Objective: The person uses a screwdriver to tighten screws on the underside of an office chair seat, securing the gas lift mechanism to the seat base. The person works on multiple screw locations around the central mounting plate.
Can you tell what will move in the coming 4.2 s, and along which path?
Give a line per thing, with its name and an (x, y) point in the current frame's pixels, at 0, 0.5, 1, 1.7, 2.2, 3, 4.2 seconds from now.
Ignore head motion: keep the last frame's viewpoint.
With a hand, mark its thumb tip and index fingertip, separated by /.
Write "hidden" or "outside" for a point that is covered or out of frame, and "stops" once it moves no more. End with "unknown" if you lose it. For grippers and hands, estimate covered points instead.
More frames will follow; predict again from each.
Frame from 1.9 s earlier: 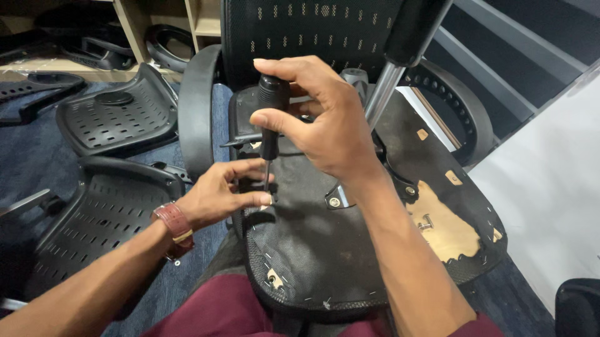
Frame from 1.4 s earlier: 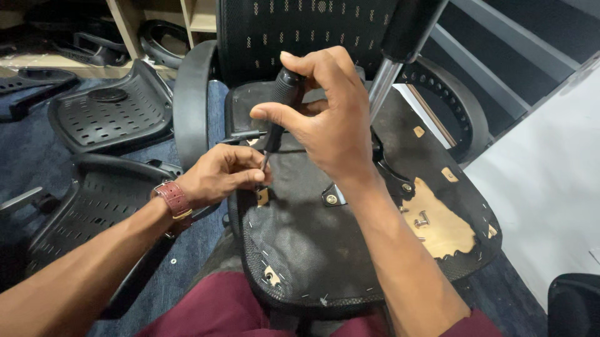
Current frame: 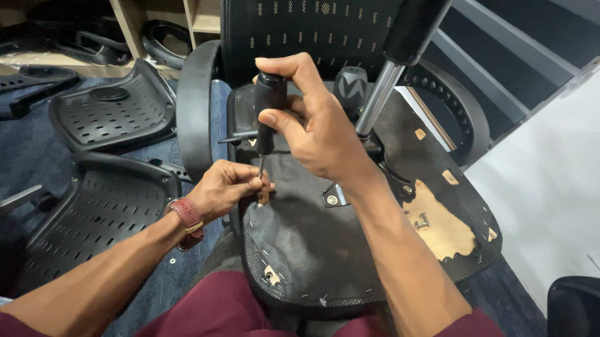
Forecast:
black-handled screwdriver: (266, 133) (277, 131) (271, 138) (278, 136) (283, 134) (279, 133) (262, 130)
left hand: (265, 181)/(269, 191) (264, 183)/(270, 191) (263, 185)/(269, 192) (262, 182)/(267, 191) (265, 195)/(273, 187) (264, 194)/(258, 168) (268, 196)/(250, 153)
right hand: (267, 116)/(265, 70) (276, 112)/(277, 64) (261, 129)/(275, 78) (271, 113)/(287, 84) (276, 105)/(297, 80) (286, 86)/(297, 74) (267, 96)/(251, 64)

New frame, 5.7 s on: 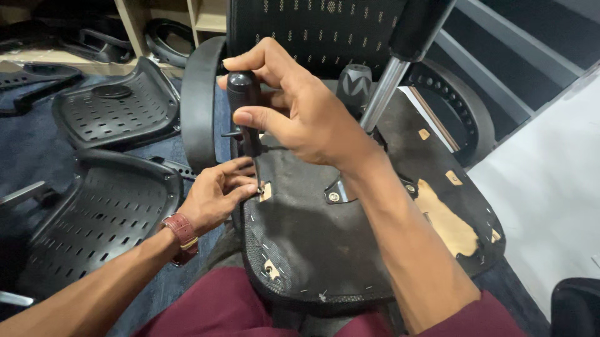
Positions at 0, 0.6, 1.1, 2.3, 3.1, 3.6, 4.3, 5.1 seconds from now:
black-handled screwdriver: (249, 133) (242, 132) (262, 129) (266, 132) (259, 123) (261, 131) (273, 137) (273, 133)
left hand: (253, 188)/(252, 160) (259, 181)/(260, 184) (262, 182)/(264, 185) (265, 182)/(265, 182) (261, 170)/(269, 171) (259, 179)/(262, 186) (265, 182)/(268, 190) (254, 185)/(268, 180)
right hand: (235, 117)/(229, 72) (216, 102)/(220, 74) (240, 108)/(237, 81) (240, 49)/(239, 100) (249, 86)/(236, 57) (245, 113)/(245, 71) (259, 52)/(228, 39) (245, 44)/(242, 89)

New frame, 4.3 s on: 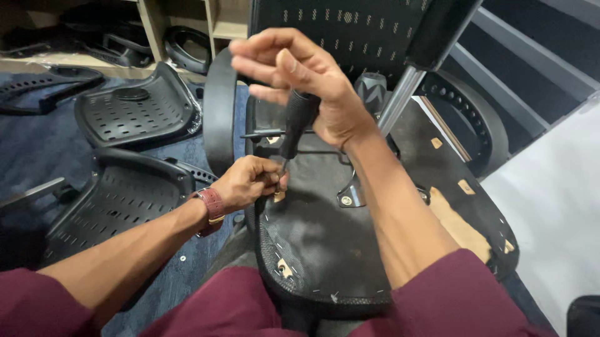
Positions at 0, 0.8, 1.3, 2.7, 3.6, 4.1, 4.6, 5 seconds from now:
black-handled screwdriver: (292, 137) (292, 134) (291, 132) (322, 104) (360, 204) (357, 193) (376, 172) (372, 169)
left hand: (277, 183)/(280, 190) (266, 185)/(281, 180) (267, 190)/(280, 186) (285, 201)/(290, 166) (287, 206)/(293, 177) (287, 191)/(294, 166) (286, 187)/(293, 164) (283, 192)/(295, 165)
right hand: (285, 55)/(254, 43) (269, 49)/(263, 91) (287, 56)/(261, 92) (283, 85)/(301, 104) (306, 189)/(323, 187) (304, 184)/(319, 176) (325, 161)/(336, 156) (318, 155)/(331, 148)

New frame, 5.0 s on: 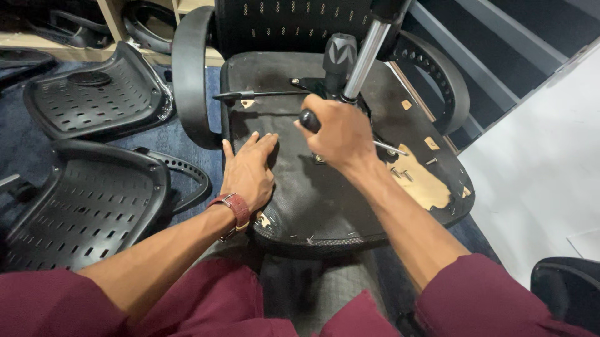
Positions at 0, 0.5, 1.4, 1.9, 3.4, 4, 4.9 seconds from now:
black-handled screwdriver: (351, 135) (451, 170) (444, 169) (444, 168) (307, 183) (308, 205) (312, 208)
right hand: (297, 123)/(309, 116) (403, 147)/(412, 128) (413, 155)/(432, 154) (424, 163)/(435, 159) (287, 213)/(290, 188) (271, 234)/(267, 201) (259, 235)/(257, 197)

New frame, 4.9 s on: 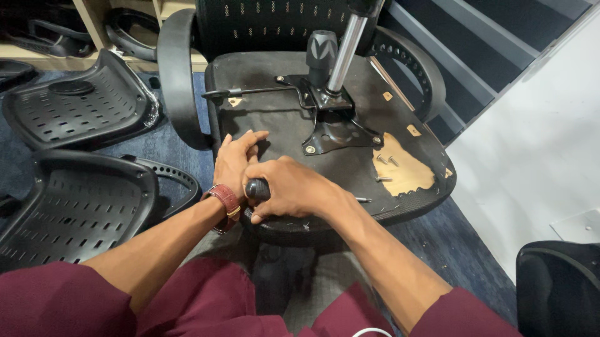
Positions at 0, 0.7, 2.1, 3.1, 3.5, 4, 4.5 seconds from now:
black-handled screwdriver: (302, 194) (306, 138) (276, 141) (271, 140) (273, 140) (262, 140) (266, 141)
left hand: (253, 150)/(265, 138) (255, 148)/(263, 136) (257, 213)/(265, 154) (263, 212)/(270, 161) (268, 215)/(279, 160) (264, 220)/(277, 162) (266, 221)/(278, 162)
right hand: (251, 222)/(248, 186) (255, 128)/(273, 119) (288, 77)/(270, 67) (268, 102)/(262, 53) (271, 107)/(273, 58) (268, 104)/(255, 60) (268, 107)/(262, 60)

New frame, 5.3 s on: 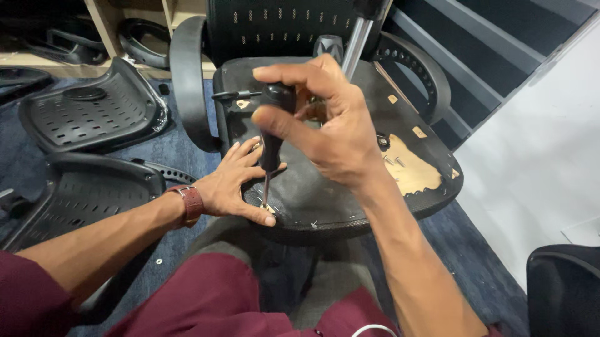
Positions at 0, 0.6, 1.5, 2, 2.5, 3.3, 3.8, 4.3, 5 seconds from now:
black-handled screwdriver: (271, 152) (265, 147) (271, 152) (282, 147) (280, 146) (272, 150) (275, 149) (278, 150) (284, 149)
left hand: (269, 226)/(282, 168) (261, 231)/(281, 167) (264, 229)/(280, 167) (264, 229)/(267, 173) (265, 228)/(267, 174) (265, 228)/(280, 169) (265, 230)/(280, 169) (265, 229)/(267, 176) (265, 230)/(271, 172)
right hand: (262, 120)/(260, 78) (269, 105)/(252, 68) (255, 127)/(256, 83) (283, 103)/(275, 61) (298, 113)/(288, 72) (272, 125)/(266, 80) (276, 116)/(272, 81) (292, 108)/(283, 77) (280, 115)/(289, 76)

